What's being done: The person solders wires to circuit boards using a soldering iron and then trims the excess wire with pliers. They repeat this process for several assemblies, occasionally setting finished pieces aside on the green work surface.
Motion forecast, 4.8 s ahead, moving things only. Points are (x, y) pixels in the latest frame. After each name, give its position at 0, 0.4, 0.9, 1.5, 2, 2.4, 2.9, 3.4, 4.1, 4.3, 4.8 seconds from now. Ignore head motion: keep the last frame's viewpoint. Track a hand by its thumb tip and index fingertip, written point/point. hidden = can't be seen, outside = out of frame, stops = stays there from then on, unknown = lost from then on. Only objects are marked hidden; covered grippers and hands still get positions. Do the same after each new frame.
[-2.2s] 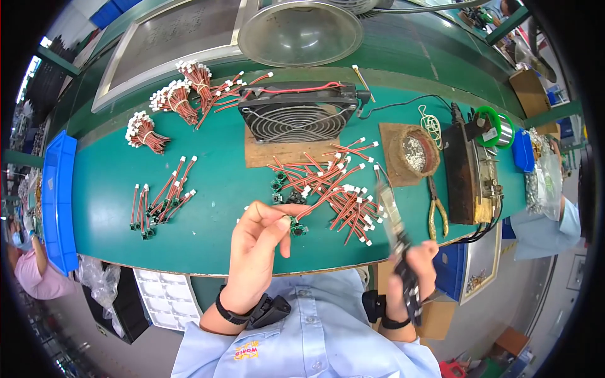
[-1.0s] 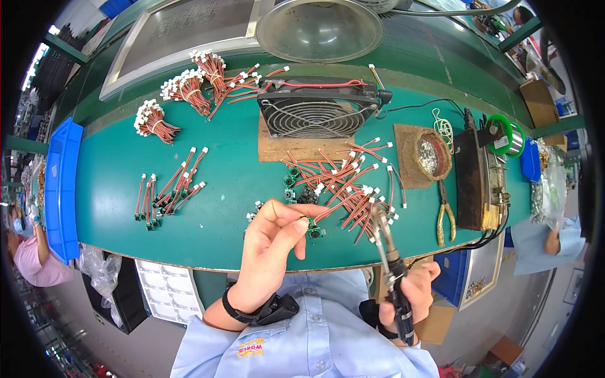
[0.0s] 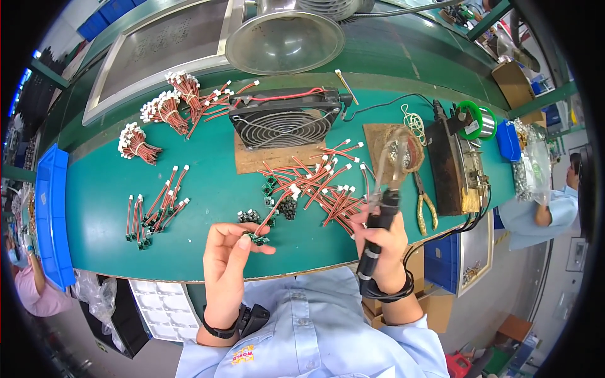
black soldering iron: (388, 208) (377, 215) (351, 222) (340, 227) (338, 227) (337, 226) (335, 225) (336, 222) (408, 224) (380, 262) (341, 281)
small green circuit board with red lead: (256, 238) (300, 246) (305, 256) (303, 262) (304, 261) (304, 261) (305, 262) (306, 260) (285, 234) (270, 222) (271, 224)
red and black wire with white connector: hidden (344, 252) (316, 269) (317, 280) (317, 280) (317, 278) (317, 277) (317, 274) (319, 230) (304, 209) (305, 209)
left hand: (245, 237)/(247, 233) (292, 251)/(292, 236) (293, 254)/(302, 237) (290, 256)/(305, 249) (292, 255)/(307, 250) (291, 257)/(306, 248) (294, 260)/(305, 246) (298, 263)/(302, 249) (283, 237)/(280, 236) (271, 226)/(264, 224) (273, 229)/(264, 227)
right hand: (350, 231)/(356, 227) (337, 253)/(368, 241) (321, 269)/(349, 246) (311, 283)/(332, 258) (311, 283)/(330, 258) (310, 279)/(335, 257) (311, 279)/(333, 255) (320, 277)/(331, 250) (367, 274)/(394, 240) (370, 311)/(393, 273) (337, 310)/(345, 292)

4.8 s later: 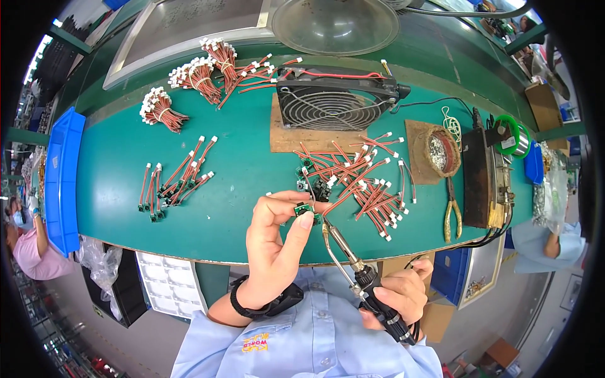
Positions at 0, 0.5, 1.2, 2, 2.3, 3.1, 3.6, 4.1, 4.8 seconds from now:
black soldering iron: (367, 280) (367, 279) (368, 281) (386, 292) (439, 209) (420, 188) (409, 233) (436, 223) (405, 217)
small green circuit board with red lead: (308, 212) (310, 213) (310, 213) (301, 209) (304, 225) (172, 200) (190, 202) stops
red and black wire with white connector: (341, 199) (342, 200) (345, 201) (339, 199) (355, 224) (215, 190) stops
red and black wire with white connector: hidden hidden hidden hidden hidden hidden (368, 261) (387, 260) (373, 255)
left hand: (308, 217)/(298, 214) (310, 219)/(301, 215) (312, 219)/(303, 215) (300, 212)/(295, 212) (298, 221)/(302, 222) (175, 203)/(168, 201) (347, 260)/(355, 247) (311, 210)/(305, 196) (338, 259)/(343, 241)
right hand: (357, 309)/(371, 292) (358, 309)/(373, 290) (358, 307)/(373, 292) (370, 314)/(387, 299) (427, 229)/(448, 215) (399, 205)/(408, 193) (375, 260)/(399, 258) (389, 257)/(425, 243) (370, 257)/(401, 238)

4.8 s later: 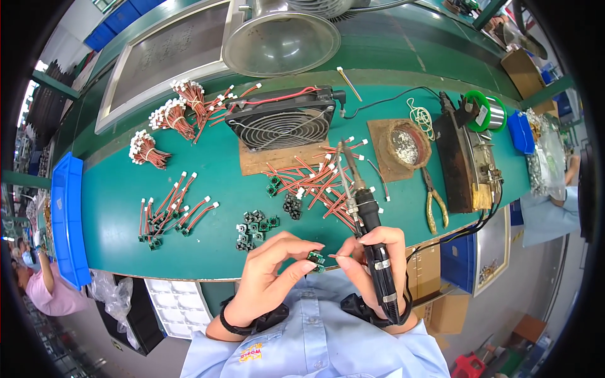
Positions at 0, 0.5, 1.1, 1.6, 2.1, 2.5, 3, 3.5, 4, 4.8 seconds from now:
black soldering iron: (370, 215) (345, 222) stops
small green circuit board: (316, 259) (307, 272) stops
red and black wire with white connector: (342, 257) (331, 275) (330, 277) (331, 276) (333, 274) stops
left hand: (309, 264)/(312, 247) (299, 266)/(316, 260) (295, 263)/(310, 262) (299, 263)/(303, 259) (297, 262)/(312, 260) (299, 261)/(314, 260) (300, 261)/(315, 260) (301, 263)/(313, 261) stops
right hand: (341, 259)/(366, 237) (324, 276)/(345, 253) (317, 277)/(339, 254) (318, 276)/(340, 253) (317, 275)/(339, 251) (325, 274)/(338, 250) stops

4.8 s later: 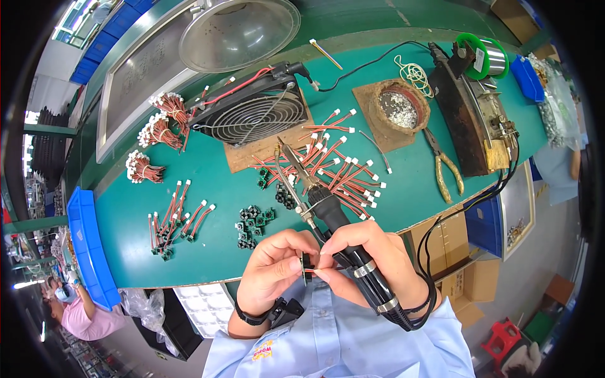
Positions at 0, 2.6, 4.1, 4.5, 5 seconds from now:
black soldering iron: (330, 212) (361, 262) (378, 268) (426, 202) (366, 164)
small green circuit board: (305, 266) (292, 215) (286, 217) (272, 229) (240, 236)
red and black wire with white connector: (331, 269) (319, 190) (313, 189) (303, 204) (262, 206)
left hand: (296, 261)/(308, 255) (290, 217)/(283, 216) (282, 218)/(276, 216) (262, 227)/(261, 224) (231, 236)/(225, 233)
right hand: (325, 268)/(329, 245) (361, 288)/(358, 272) (373, 293)/(383, 276) (409, 232)/(429, 209) (359, 192)/(354, 179)

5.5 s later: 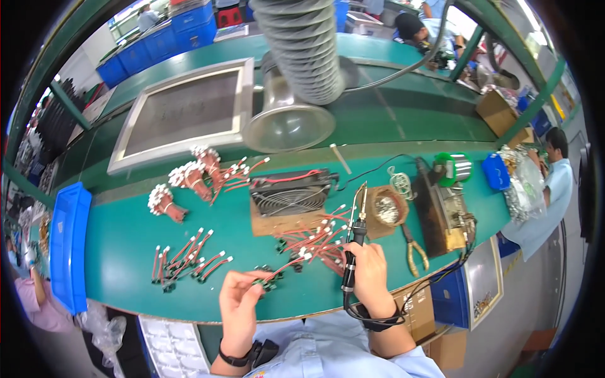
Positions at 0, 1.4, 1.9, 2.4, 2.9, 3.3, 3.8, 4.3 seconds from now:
black soldering iron: (357, 236) (355, 268) (359, 264) (341, 269) (334, 273) (330, 273) stops
small green circuit board: (265, 283) hidden (303, 292) (311, 302) stops
red and black wire with white connector: (287, 265) (330, 311) (318, 279) (322, 294) (318, 300) (314, 303) stops
red and black wire with white connector: hidden (335, 295) (346, 299) (328, 310) stops
left hand: (258, 286)/(251, 283) (320, 322)/(318, 313) (302, 297)/(296, 289) (303, 293)/(311, 291) (302, 295)/(309, 293) (301, 298)/(306, 295) stops
right hand: (347, 257)/(346, 247) (336, 292)/(349, 283) (338, 301)/(358, 282) (324, 311)/(340, 290) (318, 314)/(334, 292) stops

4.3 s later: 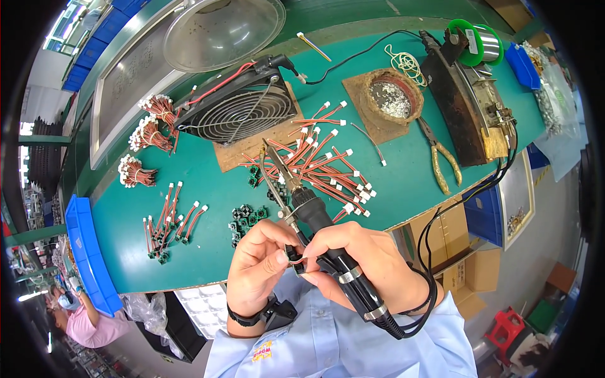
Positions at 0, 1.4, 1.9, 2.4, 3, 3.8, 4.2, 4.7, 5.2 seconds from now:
black soldering iron: (313, 214) (315, 212) (316, 213) (340, 200) (420, 189) (353, 265) stops
small green circuit board: (295, 259) (297, 260) (300, 258) (304, 256) (278, 227) (264, 214) (267, 214) (265, 215) (261, 217)
red and black wire with white connector: (300, 260) (301, 263) (303, 262) (319, 247) (289, 199) (263, 193) (264, 192) (262, 194) (259, 194)
red and black wire with white connector: (316, 271) (318, 271) (320, 269) (327, 261) (319, 219) (295, 192) stops
left hand: (282, 255)/(287, 244) (285, 258)/(288, 243) (289, 255)/(289, 242) (298, 263)/(297, 245) (272, 230)/(274, 224) (265, 219)/(260, 217) stops
right hand: (313, 273)/(313, 249) (315, 275)/(314, 252) (322, 272)/(318, 247) (322, 268)/(329, 237) (357, 277)/(401, 207) (354, 291)/(353, 274) (352, 293)/(359, 269) (353, 292)/(355, 274) (354, 292)/(353, 275)

